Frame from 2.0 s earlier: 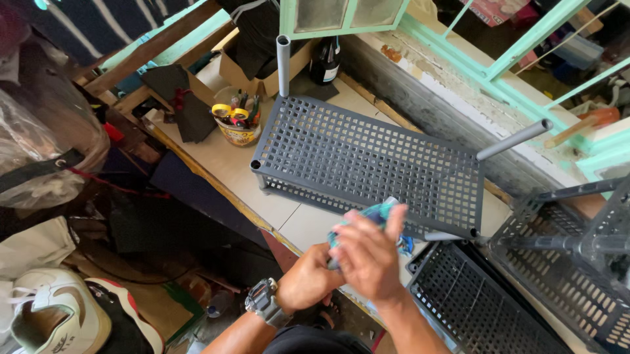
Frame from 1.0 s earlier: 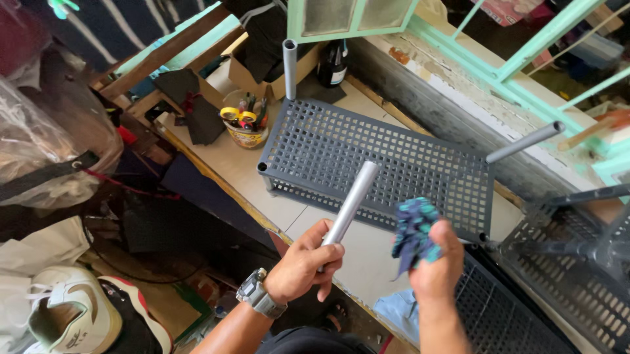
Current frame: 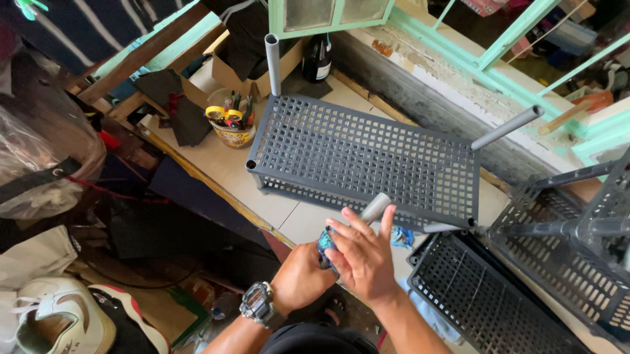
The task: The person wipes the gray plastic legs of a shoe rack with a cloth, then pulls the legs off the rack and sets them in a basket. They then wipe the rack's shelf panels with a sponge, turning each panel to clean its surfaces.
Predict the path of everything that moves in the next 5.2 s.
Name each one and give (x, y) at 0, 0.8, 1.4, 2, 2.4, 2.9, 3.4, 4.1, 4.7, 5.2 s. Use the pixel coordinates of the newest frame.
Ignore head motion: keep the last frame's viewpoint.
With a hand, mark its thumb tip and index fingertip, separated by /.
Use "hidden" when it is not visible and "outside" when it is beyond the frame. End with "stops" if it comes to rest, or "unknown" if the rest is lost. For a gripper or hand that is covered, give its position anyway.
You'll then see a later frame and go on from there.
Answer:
gray plastic tube leg: (356, 225) (352, 239) (338, 203) (354, 219) (361, 243) (362, 217) (371, 247) (364, 208) (365, 245) (365, 264)
teal and navy patterned cloth: (327, 244) (400, 238) (374, 246) (358, 249) (373, 204) (376, 246) (394, 219) (370, 242) (385, 218) (403, 221)
left hand: (334, 269)/(337, 256) (317, 242)/(333, 223) (345, 231)/(356, 225) (334, 228)/(353, 244) (339, 252)/(352, 265) (351, 243)/(340, 228) (348, 257)/(352, 269) (352, 251)/(347, 229) (360, 277)/(347, 262) (340, 269)/(362, 288)
right hand: (328, 248)/(331, 236) (402, 235)/(385, 227) (365, 238)/(369, 228) (367, 251)/(367, 238) (381, 194)/(380, 195) (381, 228)/(355, 213) (415, 206)/(390, 200) (383, 247)/(366, 218) (383, 214)/(391, 195) (417, 218)/(394, 192)

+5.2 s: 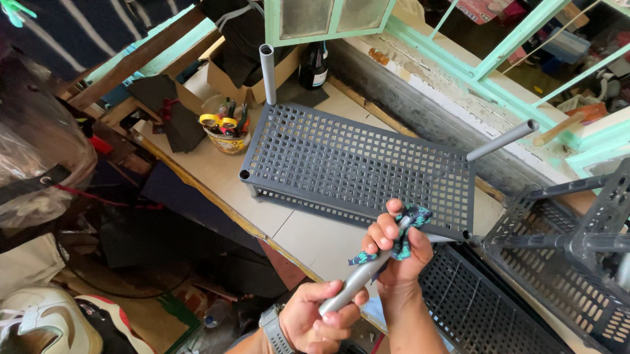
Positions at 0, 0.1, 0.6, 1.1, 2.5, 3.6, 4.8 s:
gray plastic tube leg: (362, 275) (362, 266) (361, 226) (356, 262) (361, 251) (349, 259) (378, 234)
teal and navy patterned cloth: (402, 232) (398, 227) (365, 247) (374, 232) (381, 212) (378, 235) (375, 229)
left hand: (337, 279)/(359, 299) (333, 268)/(360, 298) (351, 270)/(340, 251) (343, 287)/(337, 273) (345, 275)/(338, 264) (341, 265)/(340, 284) (356, 272)/(346, 267)
right hand: (416, 230)/(394, 202) (418, 227)/(397, 190) (383, 242)/(371, 212) (378, 215)/(383, 198) (399, 203)/(386, 184) (378, 254)/(351, 227) (374, 223)/(400, 199)

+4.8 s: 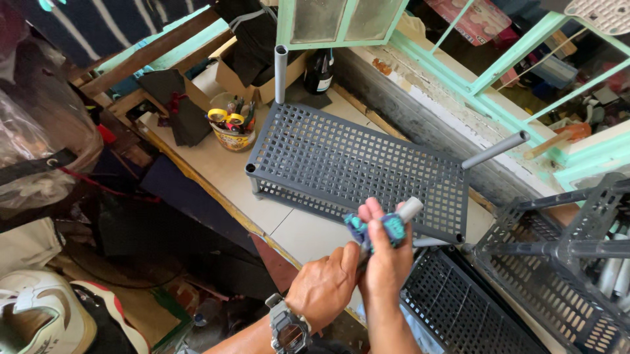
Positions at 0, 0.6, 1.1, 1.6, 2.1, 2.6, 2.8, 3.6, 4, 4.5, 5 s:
gray plastic tube leg: (379, 233) (381, 247) (372, 215) (379, 248) (363, 238) (378, 233) (383, 243) (370, 226) (368, 252) (316, 219) (322, 218)
teal and navy patterned cloth: (376, 229) (424, 214) (369, 241) (392, 235) (414, 223) (379, 249) (392, 236) (369, 253) (407, 218) (373, 244) (350, 275)
left hand: (356, 269)/(347, 263) (350, 270)/(344, 254) (343, 237)/(348, 260) (363, 276)/(352, 271) (335, 248)/(353, 277) (361, 274)/(353, 252) (362, 284)/(349, 271) (353, 256)/(354, 261) (334, 273)/(341, 269) (329, 236)/(338, 230) (345, 254)/(348, 235)
right hand: (376, 222)/(401, 202) (440, 210)/(438, 202) (381, 256)/(373, 220) (399, 238)/(387, 223) (446, 223)/(416, 192) (373, 261)/(375, 232) (395, 236)/(399, 216) (387, 263)/(394, 236) (423, 215)/(419, 204) (376, 249)/(381, 225) (360, 251)/(347, 242)

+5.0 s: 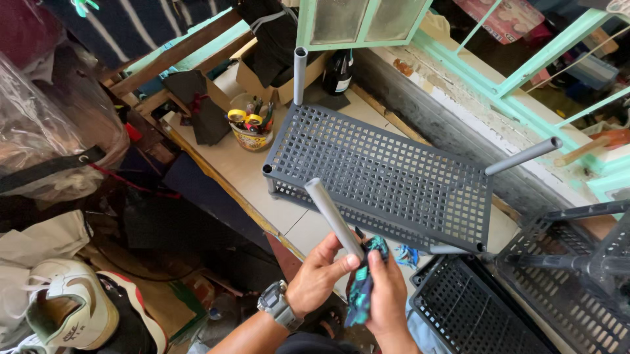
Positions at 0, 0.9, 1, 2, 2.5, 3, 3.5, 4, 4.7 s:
gray plastic tube leg: (336, 221) (339, 236) (343, 240) (338, 236) (336, 243) (350, 229) (349, 237) (359, 252) (354, 264)
teal and navy patterned cloth: (363, 280) (370, 287) (386, 298) (394, 279) (363, 273) (373, 265) (378, 288) (349, 275) (430, 248)
left hand: (358, 259)/(361, 240) (343, 226)/(344, 228) (341, 227)/(344, 229) (324, 222)/(329, 221) (348, 244)/(350, 241) (361, 249)/(357, 237) (344, 236)/(359, 229) (347, 242)/(365, 248) (346, 245)/(362, 247)
right hand: (374, 256)/(360, 246) (382, 258)/(371, 261) (387, 254)/(371, 265) (419, 257)/(386, 244) (368, 258)/(363, 257) (375, 259)/(380, 254) (391, 255)/(374, 263) (349, 283)/(359, 261) (460, 227)/(444, 215)

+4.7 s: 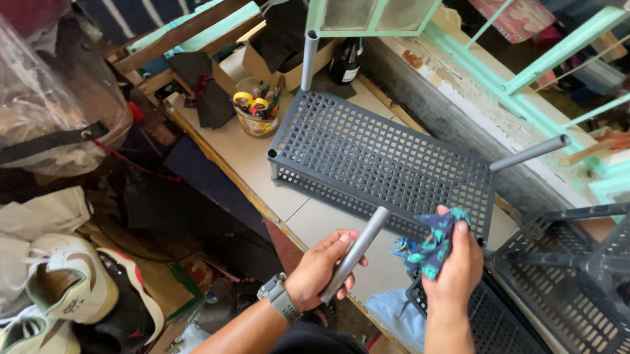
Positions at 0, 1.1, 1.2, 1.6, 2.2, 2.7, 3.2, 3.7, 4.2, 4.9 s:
gray plastic tube leg: (354, 255) (330, 245) (320, 240) (288, 262) (256, 216) (256, 125) (255, 114) (254, 118) (251, 121) hidden
teal and navy patterned cloth: (431, 244) (396, 224) (375, 241) (311, 244) (360, 167) (362, 158) stops
left hand: (347, 235)/(363, 238) (327, 245)/(345, 241) (314, 236)/(337, 234) (302, 242)/(302, 271) (257, 215)/(279, 226) (262, 154)/(266, 136) (268, 146)/(273, 129) (269, 152)/(274, 132) (268, 149)/(272, 133) (267, 150)/(267, 138)
right hand: (463, 224)/(447, 211) (405, 207)/(409, 199) (391, 225)/(397, 215) (321, 221)/(329, 210) (369, 163)/(377, 158) (283, 146)/(305, 103) (265, 123)/(267, 93) (263, 127)/(263, 101) (261, 128)/(259, 108) (257, 135)/(276, 121)

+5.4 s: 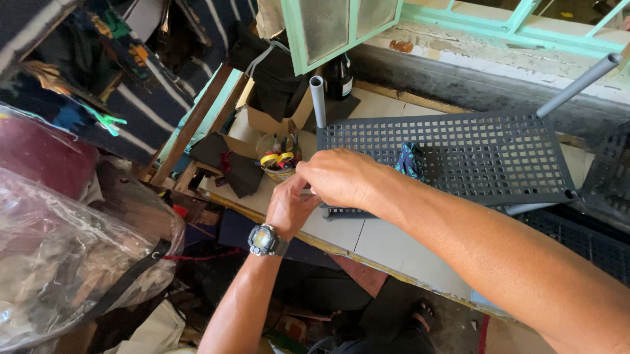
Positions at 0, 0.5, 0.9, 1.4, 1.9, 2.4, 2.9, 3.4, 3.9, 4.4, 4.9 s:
gray plastic tube leg: hidden hidden hidden (315, 183) (313, 176) (330, 188) (330, 188) hidden hidden hidden hidden
left hand: (324, 194)/(318, 173) (320, 203)/(317, 194) (325, 193)/(320, 181) (321, 195)/(322, 183) (317, 190)/(313, 174) (321, 208)/(305, 188) (411, 265)/(410, 277) outside outside outside outside
right hand: (318, 193)/(314, 182) (315, 191)/(319, 180) (320, 188)/(314, 176) (305, 185)/(318, 175) (307, 182)/(309, 169) (380, 241)/(396, 200) (472, 277)/(471, 255) outside outside outside outside

